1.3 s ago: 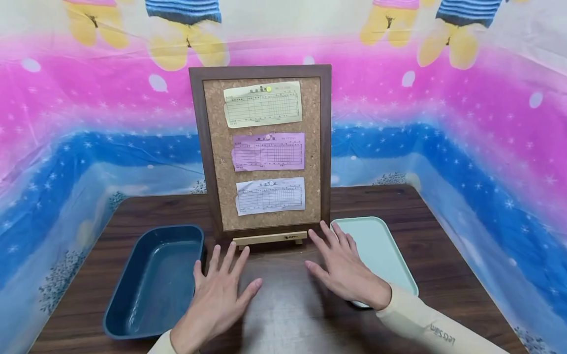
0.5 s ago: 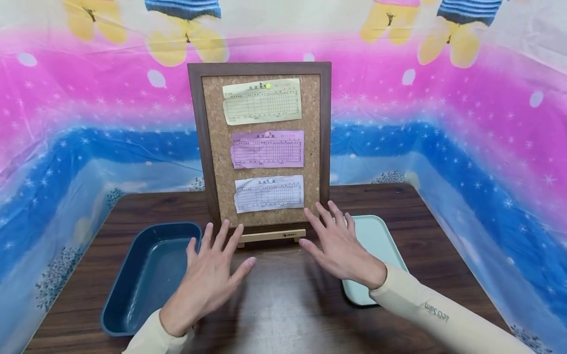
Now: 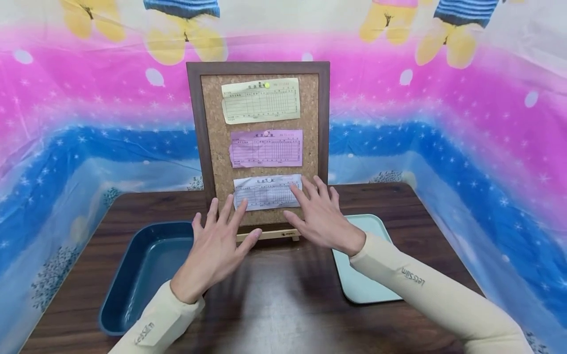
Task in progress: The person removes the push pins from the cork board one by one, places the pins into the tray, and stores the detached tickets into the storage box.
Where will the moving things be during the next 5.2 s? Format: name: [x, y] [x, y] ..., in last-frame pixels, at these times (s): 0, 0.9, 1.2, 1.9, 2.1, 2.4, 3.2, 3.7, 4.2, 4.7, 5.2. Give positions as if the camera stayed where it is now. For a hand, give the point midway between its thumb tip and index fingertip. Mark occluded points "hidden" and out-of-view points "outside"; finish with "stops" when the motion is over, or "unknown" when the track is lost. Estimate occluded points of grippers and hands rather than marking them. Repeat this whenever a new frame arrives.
right hand: [282, 196] [282, 173] [282, 166] [285, 158] [285, 155] [280, 147] [280, 125] [271, 108] [266, 100] [264, 94] [262, 91]

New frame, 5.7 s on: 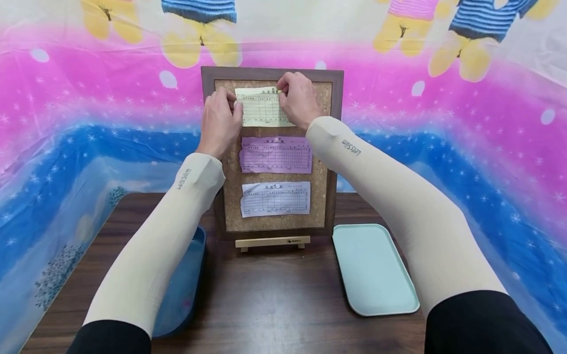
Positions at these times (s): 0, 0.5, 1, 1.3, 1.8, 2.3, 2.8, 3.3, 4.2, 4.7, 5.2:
yellow paper ticket: [273, 106] [274, 107] [273, 107] [273, 107] [266, 107] [252, 105] [240, 105] [219, 112] [180, 125] [153, 146] [138, 192]
left hand: [234, 106] [237, 106] [238, 105] [237, 105] [226, 103] [213, 101] [199, 103] [178, 111] [135, 126] [109, 150] [98, 193]
right hand: [275, 96] [276, 97] [276, 98] [278, 102] [283, 101] [298, 104] [308, 112] [321, 126] [347, 155] [352, 174] [348, 191]

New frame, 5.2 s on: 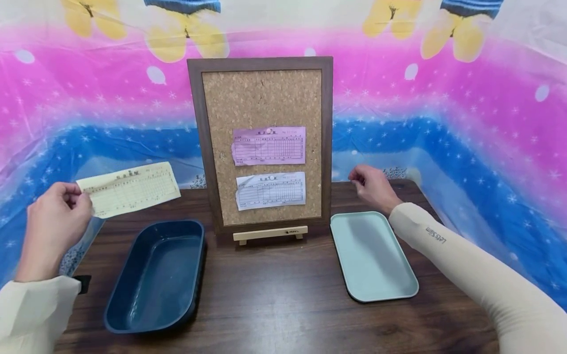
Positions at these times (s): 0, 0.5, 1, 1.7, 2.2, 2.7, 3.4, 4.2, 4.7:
yellow paper ticket: [129, 190] [137, 215] [142, 236] [165, 247] [170, 260] [179, 260] [180, 270] stops
left hand: [89, 193] [95, 215] [108, 230] [141, 255] [158, 278] [165, 287] [170, 257] [186, 234] [207, 212]
right hand: [343, 181] [341, 195] [339, 209] [340, 220] [340, 226] [339, 227] [339, 211] [327, 212] [313, 205]

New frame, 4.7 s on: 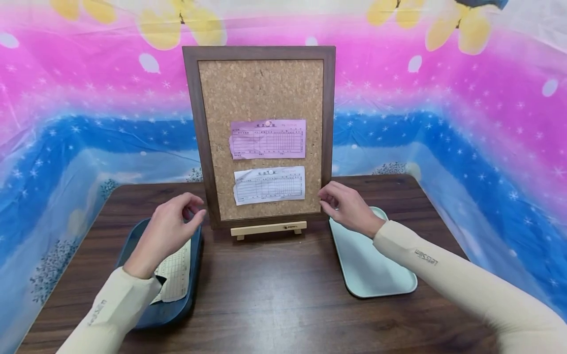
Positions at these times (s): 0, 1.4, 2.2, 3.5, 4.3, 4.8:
left hand: [203, 208] [219, 151] [231, 134] [234, 135] [234, 135] [225, 135]
right hand: [313, 200] [275, 158] [262, 126] [261, 129] [260, 130] [268, 130]

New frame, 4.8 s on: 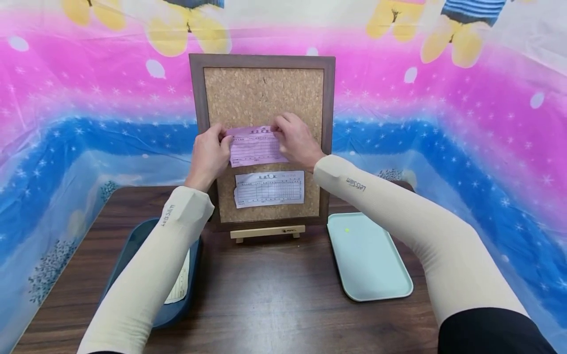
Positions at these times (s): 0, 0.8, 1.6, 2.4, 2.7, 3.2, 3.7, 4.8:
pink paper ticket: [263, 146] [247, 154] [210, 162] [188, 189] [174, 202] [156, 227] [154, 257] [175, 263]
left hand: [228, 138] [210, 143] [172, 152] [145, 177] [131, 191] [117, 219] [118, 245] [149, 289]
right hand: [270, 135] [290, 142] [319, 146] [343, 165] [345, 172] [345, 189] [341, 206] [338, 225]

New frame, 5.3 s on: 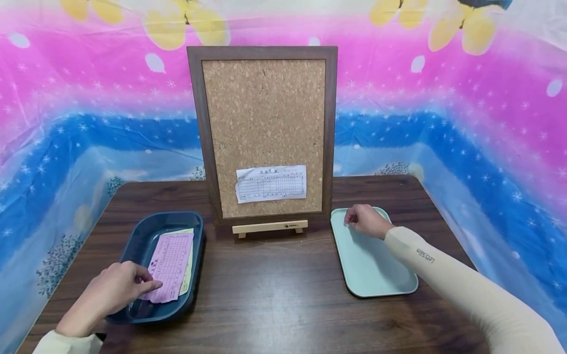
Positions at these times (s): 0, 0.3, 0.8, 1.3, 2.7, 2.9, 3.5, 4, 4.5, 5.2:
left hand: [161, 282] [167, 263] [182, 243] [185, 234] [227, 189] [231, 185] [237, 178] stops
right hand: [339, 222] [334, 218] [327, 210] [323, 206] [284, 187] [281, 185] [271, 175] [266, 171] stops

